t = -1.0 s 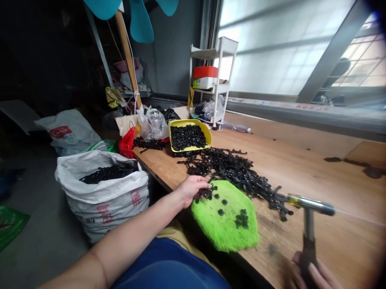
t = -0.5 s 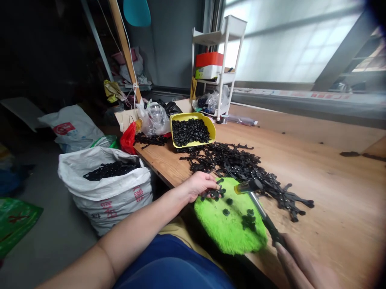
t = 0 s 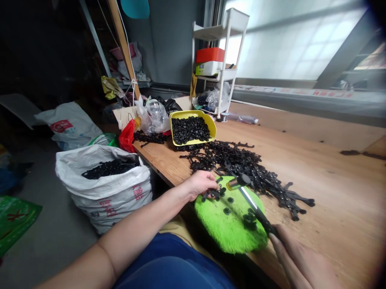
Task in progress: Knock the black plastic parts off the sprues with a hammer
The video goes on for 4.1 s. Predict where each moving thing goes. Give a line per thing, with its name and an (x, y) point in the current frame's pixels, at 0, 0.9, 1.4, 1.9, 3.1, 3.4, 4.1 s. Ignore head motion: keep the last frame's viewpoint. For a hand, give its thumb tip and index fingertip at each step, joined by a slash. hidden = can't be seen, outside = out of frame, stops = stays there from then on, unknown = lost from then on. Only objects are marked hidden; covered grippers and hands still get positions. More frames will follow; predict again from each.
hammer with yellow tip and black grip: (252, 204) (256, 196) (263, 199) (264, 204) (286, 215) (277, 212) (252, 213)
black plastic sprue with round parts: (216, 193) (217, 195) (218, 194) (216, 190) (227, 195) stops
left hand: (221, 189)/(218, 185) (222, 190)/(219, 186) (222, 189)/(219, 187) (218, 186)/(218, 186) (230, 189)/(227, 185) stops
right hand: (281, 247)/(273, 233) (269, 227)/(274, 237) (278, 229)/(280, 240) (284, 241)/(275, 233) (304, 257)/(291, 242) (300, 255)/(288, 243) (281, 248)/(285, 258)

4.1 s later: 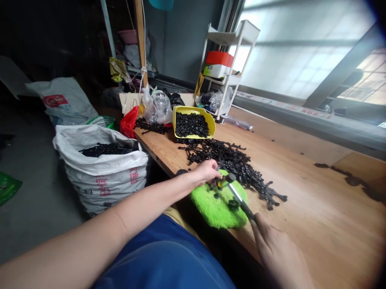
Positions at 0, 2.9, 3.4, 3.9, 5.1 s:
hammer with yellow tip and black grip: (238, 197) hidden hidden (236, 199) (276, 217)
black plastic sprue with round parts: (217, 185) (206, 176) (208, 176) (210, 189) (229, 196)
left hand: (222, 178)/(220, 173) (206, 173)/(207, 167) (207, 175)/(210, 169) (211, 190)/(216, 182) (229, 188)/(230, 190)

